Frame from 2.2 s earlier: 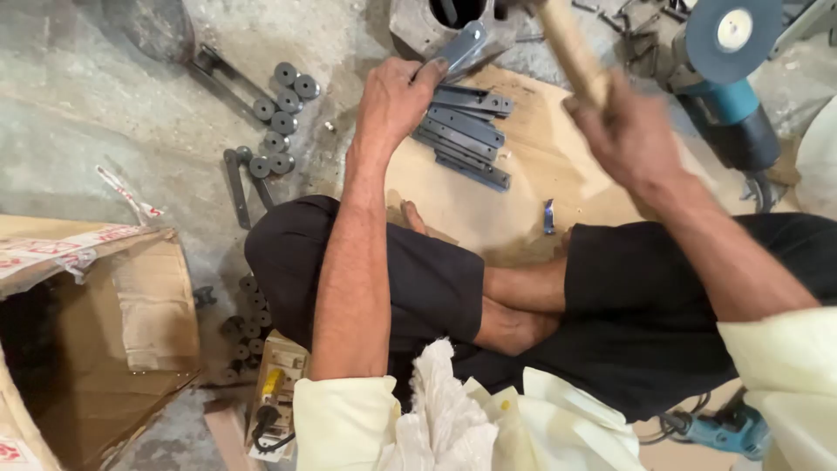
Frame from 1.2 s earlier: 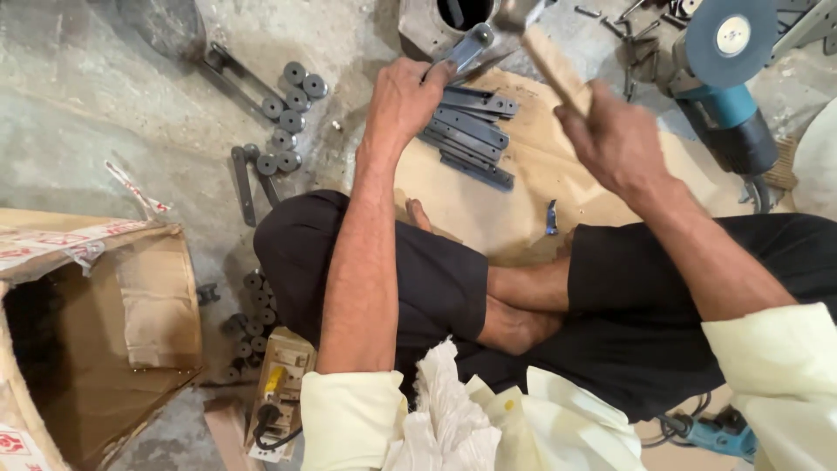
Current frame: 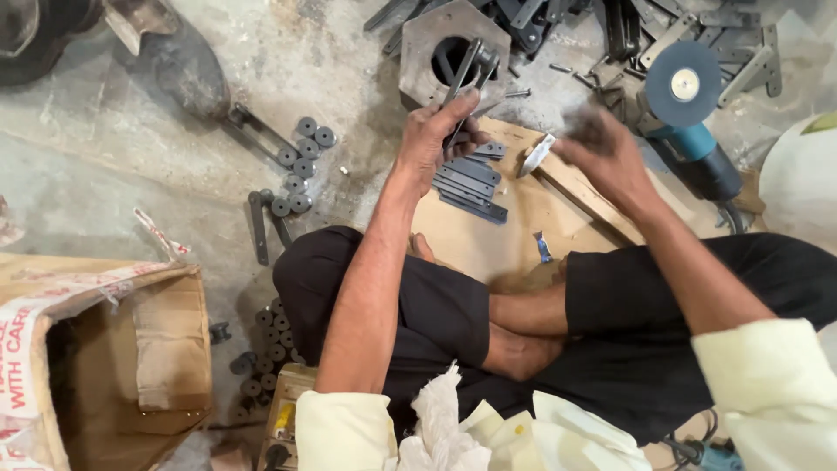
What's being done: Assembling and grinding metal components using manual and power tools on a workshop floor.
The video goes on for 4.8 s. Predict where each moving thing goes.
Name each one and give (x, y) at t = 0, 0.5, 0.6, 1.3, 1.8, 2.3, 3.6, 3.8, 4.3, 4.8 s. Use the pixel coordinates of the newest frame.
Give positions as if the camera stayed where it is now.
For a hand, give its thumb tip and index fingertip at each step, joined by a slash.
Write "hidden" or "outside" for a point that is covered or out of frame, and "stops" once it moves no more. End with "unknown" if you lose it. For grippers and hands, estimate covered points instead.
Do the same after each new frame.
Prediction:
riveted metal strip and roller assembly: (466, 86) (466, 91) (493, 40) hidden hidden hidden hidden hidden hidden hidden
flat metal strip with holes: hidden hidden hidden (457, 144) (459, 152) (472, 160) (454, 145) (460, 141) (448, 124) (448, 129)
left hand: (469, 98)/(471, 121) (488, 126)/(463, 131) (465, 95)/(439, 103) (405, 53)/(412, 75) (429, 106)/(418, 111) (452, 113)/(448, 137) (414, 126)/(405, 132) (434, 128)/(441, 139) (457, 129)/(461, 142) (449, 126)/(456, 142)
right hand: (557, 149)/(568, 122) (497, 40)/(458, 64) outside/(481, 18) (483, 146)/(485, 135) (487, 167)/(486, 157) (488, 182)/(486, 178) (476, 166)/(474, 168) (475, 169)/(471, 168) (580, 121)/(582, 111) (602, 131)/(607, 112)

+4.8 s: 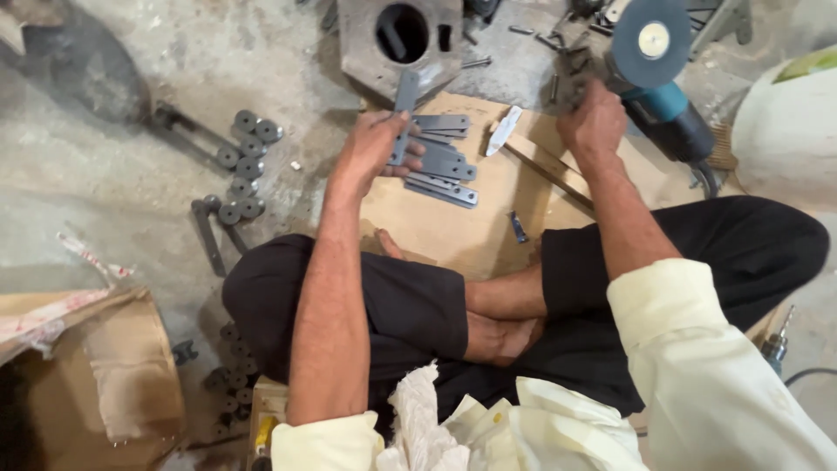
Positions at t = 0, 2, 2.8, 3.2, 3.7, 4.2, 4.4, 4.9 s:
wooden-handled hammer: (547, 166) (547, 166) (545, 60) (515, 63) (613, 67) (493, 76) (493, 87) (546, 193)
flat metal strip with holes: (403, 118) (391, 98) (394, 93) (395, 93) (398, 92) (394, 89) (401, 90) (385, 70)
left hand: (403, 114)/(414, 131) (390, 106)/(403, 121) (391, 104)/(401, 123) (392, 102)/(403, 121) (391, 97)/(403, 120) (394, 98)/(406, 120) (396, 98)/(409, 119) (382, 76)/(395, 52)

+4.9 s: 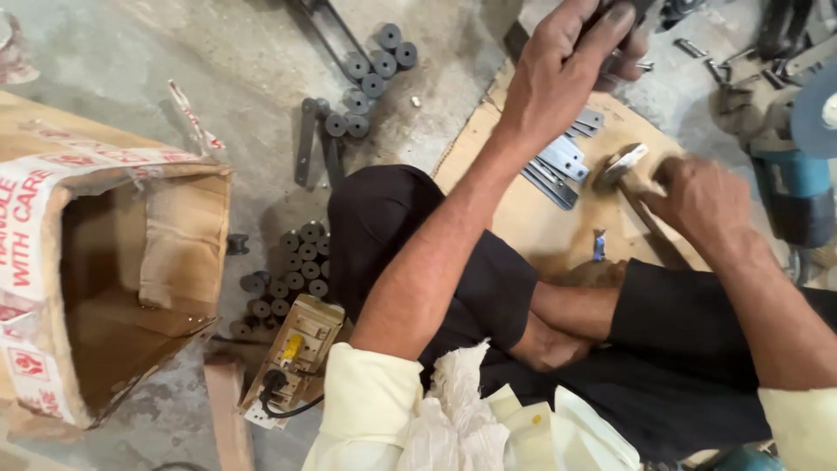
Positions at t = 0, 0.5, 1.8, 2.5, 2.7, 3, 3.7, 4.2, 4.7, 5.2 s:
wooden-handled hammer: (658, 216) (685, 211) stops
flat metal strip with holes: (615, 18) outside (645, 65) (572, 83) (571, 69) (571, 67) (573, 71) (576, 67) (569, 57) (567, 63)
flat metal strip with holes: hidden hidden hidden hidden hidden (568, 144) (572, 131) (626, 126) (619, 79) (617, 81)
small grey metal roller: (407, 55) (398, 48) (681, 55) (621, 36) (603, 43) (603, 43) (604, 44) (604, 45) (600, 34) (595, 37)
small steel rivet pin: hidden hidden (693, 49) (620, 43) (606, 41) hidden hidden hidden (605, 31) (607, 30)
left hand: (614, 23)/(633, 3) outside (671, 38)/(625, 94) (583, 51)/(588, 98) (572, 61)/(564, 96) stops
right hand: (632, 190)/(657, 169) (404, 66)/(399, 32) (709, 72)/(697, 49) (624, 51)/(651, 28) (619, 65)/(638, 59) (581, 161)/(589, 137) (578, 157)/(595, 132) (652, 115)/(624, 128) (636, 59)/(618, 88) (616, 61)/(614, 86)

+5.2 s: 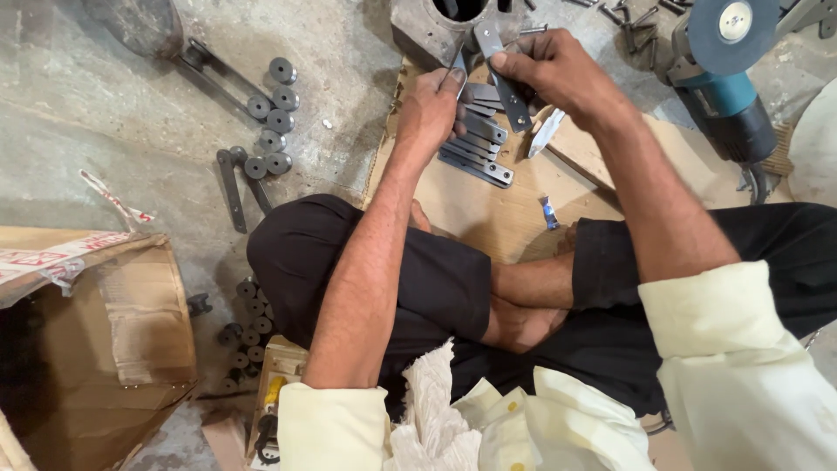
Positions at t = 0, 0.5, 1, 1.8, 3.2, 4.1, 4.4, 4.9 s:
wooden-handled hammer: (586, 167) (586, 167) (586, 167) (573, 22) (613, 191) stops
flat metal strip with holes: (455, 69) (450, 80) (459, 62) (465, 56) (486, 65) (478, 60) stops
flat metal strip with holes: (502, 76) (465, 62) (473, 56) (474, 49) (481, 54) (473, 54) stops
small grey metal roller: (472, 39) (478, 41) (491, 34) hidden (509, 35) stops
small steel rivet pin: (480, 31) (480, 30) (495, 25) (492, 24) (507, 22) (502, 26) (503, 20) hidden
teal angle grinder: (722, 88) (722, 88) (722, 88) (722, 88) (754, 97) (757, 55) (690, 57) (678, 53)
left hand: (458, 68)/(466, 98) (448, 57)/(453, 74) (475, 82)/(463, 92) (469, 62)/(451, 107) (464, 70)/(469, 86) (459, 73)/(457, 94) (459, 64)/(456, 87) (451, 52)/(450, 72)
right hand: (494, 58)/(503, 80) (466, 52)/(466, 81) (519, 81)/(516, 97) (567, 55)/(579, 43) (743, 142)/(759, 99) (748, 57)/(711, 46) (704, 55)/(660, 53) (660, 68)/(680, 41)

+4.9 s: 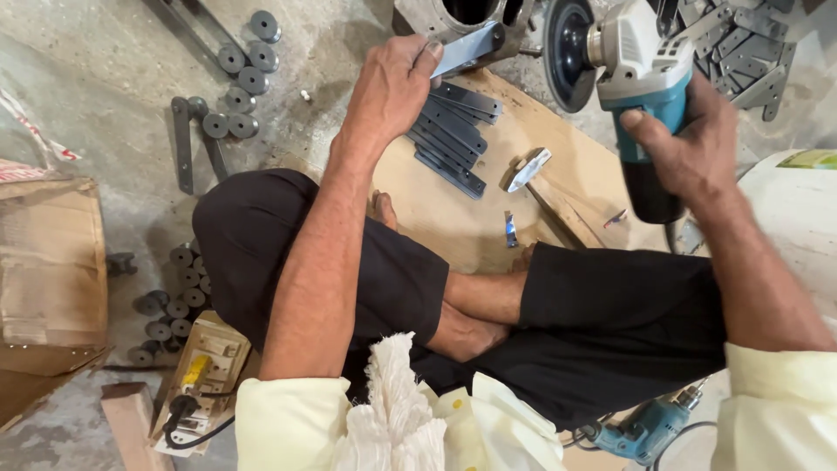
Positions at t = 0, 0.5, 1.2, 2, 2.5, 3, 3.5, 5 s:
flat metal strip with holes: (464, 63) (464, 64) (457, 70) (458, 72) (456, 72) (463, 71) (462, 73) (489, 54)
flat metal strip with holes: (459, 52) (460, 55) (454, 60) (454, 64) (453, 62) (461, 61) (459, 62) (486, 45)
teal angle grinder: (649, 105) (625, 90) (606, 96) (599, 105) (596, 111) (633, 101) (607, 111) (738, 162)
left hand: (436, 45)/(431, 67) (438, 48)/(424, 72) (437, 51)/(425, 70) (441, 52)/(428, 67) (441, 54)/(427, 70) (441, 55)/(428, 71) (444, 52)/(428, 72) (472, 57)/(457, 88)
right hand: (630, 115)/(651, 92) (592, 123)/(653, 84) (577, 130)/(639, 75) (563, 135)/(622, 74) (563, 142)/(620, 87) (608, 129)/(658, 84) (575, 140)/(632, 83) (704, 200)/(689, 201)

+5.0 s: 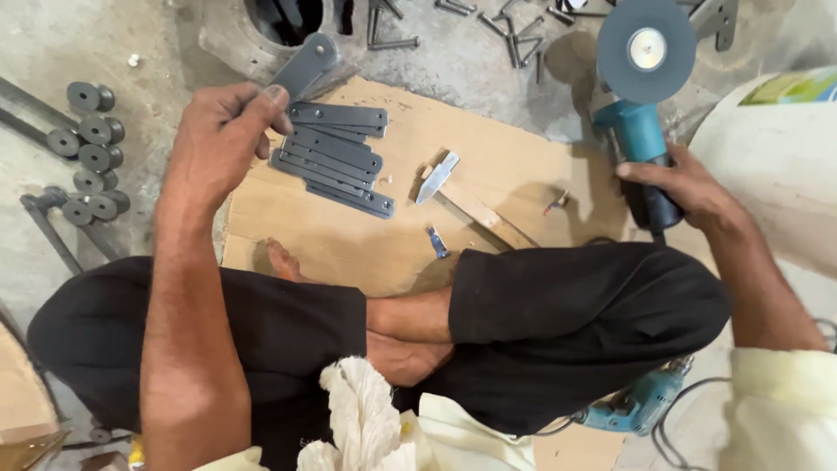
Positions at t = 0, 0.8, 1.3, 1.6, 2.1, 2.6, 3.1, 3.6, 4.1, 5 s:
wooden-handled hammer: (487, 220) (487, 220) (472, 117) (404, 112) (436, 72) (484, 135) (399, 99) (522, 126) (425, 97) (515, 118)
flat metal strip with holes: (305, 82) (302, 102) (290, 100) (284, 106) (297, 96) (297, 94) (294, 94) (299, 99) (298, 96) (294, 95)
flat metal strip with holes: (297, 75) (293, 93) (285, 92) (278, 97) (292, 88) (291, 85) (290, 85) (295, 89) (292, 87) (289, 86)
small steel rivet pin: (320, 50) (313, 67) (310, 69) (312, 68) (315, 66) (315, 61) (315, 63) (326, 73) (317, 65) (320, 67)
teal angle grinder: (640, 128) (598, 123) stops
left hand: (281, 95)/(284, 129) (277, 106)/(278, 146) (274, 106)/(272, 139) (272, 108)/(267, 133) (276, 110)/(268, 130) (275, 98)/(264, 131) (281, 99)/(272, 126) (279, 95)/(265, 116) (279, 99)/(269, 132) (279, 99)/(264, 125)
right hand: (632, 164)/(626, 161) (525, 214)/(566, 193) (455, 181)/(479, 147) (415, 163)/(439, 143) (429, 146)/(452, 138) (446, 158)/(450, 131) (418, 163)/(451, 156) (473, 140)/(474, 137) (435, 154)/(469, 157) (475, 151)/(469, 160)

